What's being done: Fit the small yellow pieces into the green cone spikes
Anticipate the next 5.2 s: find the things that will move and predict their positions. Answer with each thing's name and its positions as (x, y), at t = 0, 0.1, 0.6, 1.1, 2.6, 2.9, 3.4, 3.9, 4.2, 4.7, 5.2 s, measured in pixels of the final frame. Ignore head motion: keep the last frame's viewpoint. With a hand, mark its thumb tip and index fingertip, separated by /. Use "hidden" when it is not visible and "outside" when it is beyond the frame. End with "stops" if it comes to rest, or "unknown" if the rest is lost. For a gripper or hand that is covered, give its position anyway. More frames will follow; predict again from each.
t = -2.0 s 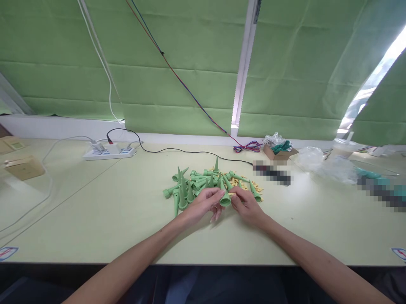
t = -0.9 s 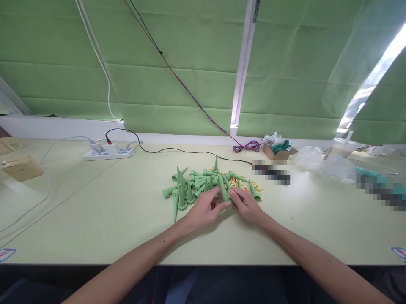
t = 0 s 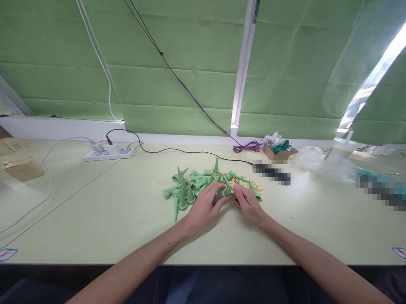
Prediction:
green cone spike: (226, 192) (230, 191) (229, 199) (231, 204) (228, 199) (226, 196) (225, 193) stops
small yellow valve piece: (233, 192) (233, 192) (233, 192) (233, 194) (232, 195) (232, 195) hidden hidden hidden (230, 202) (229, 204)
left hand: (227, 197)/(227, 190) (227, 196)/(224, 189) (227, 192)/(224, 205) (231, 199)/(224, 205) (228, 193)/(224, 206) (228, 197)/(222, 206) (230, 203)/(220, 207) (228, 203)/(218, 207) (228, 199)/(220, 205) (229, 199)/(228, 209) (230, 200)/(228, 211)
right hand: (234, 187)/(238, 200) (236, 186)/(239, 199) (234, 190)/(235, 199) (234, 190)/(239, 204) (233, 194)/(235, 204) (232, 195)/(237, 205) (231, 194)/(239, 206) (230, 194)/(239, 206) (231, 193)/(241, 204) (224, 205)/(238, 210) (223, 206)/(235, 213)

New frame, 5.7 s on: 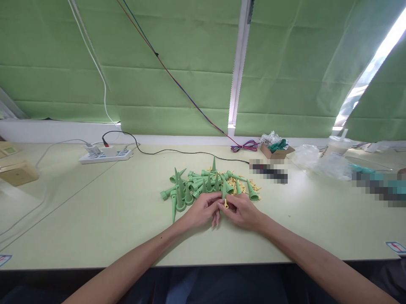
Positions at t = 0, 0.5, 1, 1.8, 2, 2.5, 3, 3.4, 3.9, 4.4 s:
green cone spike: (225, 192) (224, 192) (225, 210) (220, 212) stops
small yellow valve piece: (226, 204) (226, 204) (230, 216) (225, 221) (225, 222) (224, 218) stops
left hand: (226, 200)/(224, 211) (225, 201)/(223, 211) (228, 211)/(225, 210) (222, 217)/(224, 196) (222, 215)/(226, 202) (223, 205)/(224, 208) (216, 189)/(212, 198) (215, 190)/(213, 198) (217, 192)/(214, 199) (218, 193)/(216, 199)
right hand: (221, 207)/(233, 211) (221, 207)/(232, 212) (240, 184)/(243, 198) (239, 179)/(243, 194) (239, 179)/(242, 194) (237, 180)/(242, 195) (236, 179)/(239, 182) (238, 180)/(237, 182) (241, 181)/(234, 179) (239, 182)/(230, 182)

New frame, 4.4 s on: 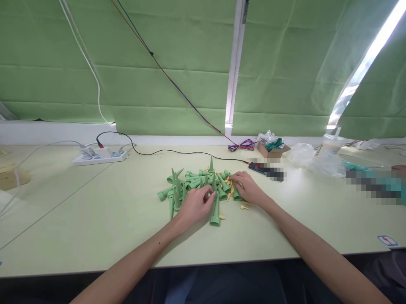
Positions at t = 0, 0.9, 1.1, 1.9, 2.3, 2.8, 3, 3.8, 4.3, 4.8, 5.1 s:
small yellow valve piece: (222, 217) (222, 217) (222, 217) (222, 217) (222, 217) (222, 217) (222, 217) (222, 217) (222, 217) (223, 212) (224, 209)
tiny yellow piece: hidden hidden hidden hidden (232, 192) (223, 194) (222, 194) (221, 196) (221, 192) (226, 184) (226, 184)
left hand: (215, 193)/(214, 199) (215, 194)/(213, 201) (215, 194)/(213, 201) (215, 194)/(214, 201) (215, 194)/(214, 201) (219, 197)/(218, 204) (221, 199)/(218, 207) (220, 198)/(217, 207) (219, 196)/(216, 205) (226, 212)/(222, 211) (227, 214)/(220, 217)
right hand: (236, 181)/(228, 182) (234, 193)/(234, 191) (234, 194)/(234, 194) (232, 192)/(234, 196) (232, 191)/(235, 195) (226, 188)/(226, 193) (224, 191)/(224, 196) (222, 192)/(223, 195) (224, 192)/(223, 194) (227, 187)/(226, 188) (227, 187)/(226, 189)

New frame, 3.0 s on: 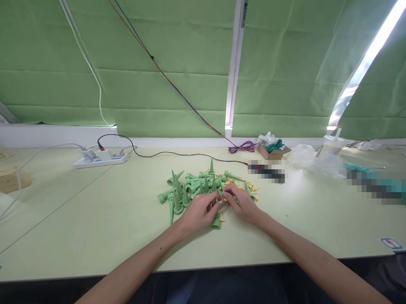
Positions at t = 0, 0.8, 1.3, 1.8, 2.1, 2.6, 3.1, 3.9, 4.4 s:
green cone spike: (216, 219) (216, 219) (216, 219) (217, 218) (217, 218) (219, 207) (211, 190) (212, 188) (213, 187)
small yellow valve piece: (222, 220) (222, 220) (222, 220) (223, 214) (224, 211) (226, 206) (218, 190) (221, 194) (222, 194)
tiny yellow piece: (223, 197) (222, 198) (222, 194) (226, 186) (226, 186) (228, 185) (227, 186) hidden hidden
left hand: (221, 201)/(219, 209) (220, 201)/(218, 210) (220, 198)/(217, 207) (227, 215)/(223, 213) (228, 216)/(221, 220) (224, 209)/(225, 208) (214, 192)/(218, 188) (217, 193)/(213, 176) (219, 192)/(217, 184)
right hand: (225, 193)/(225, 199) (223, 195)/(224, 197) (225, 194)/(224, 196) (228, 189)/(227, 191) (228, 189)/(227, 191) (229, 187)/(228, 189) (229, 188)/(227, 190) (225, 194)/(223, 194) (225, 194)/(223, 194)

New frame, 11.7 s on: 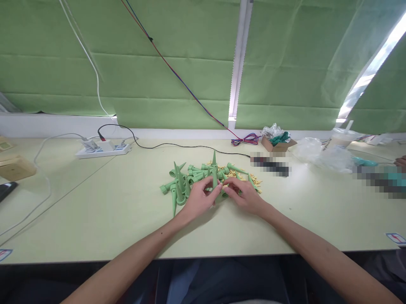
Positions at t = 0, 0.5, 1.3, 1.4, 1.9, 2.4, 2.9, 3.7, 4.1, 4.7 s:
right hand: (225, 188)/(224, 189) (226, 187)/(225, 193) (227, 188)/(230, 196) (226, 188)/(232, 198) (226, 190)/(224, 189) (226, 189)/(226, 193) (226, 188)/(233, 197) (226, 190)/(225, 192) (226, 190)/(227, 196) (225, 190)/(224, 191)

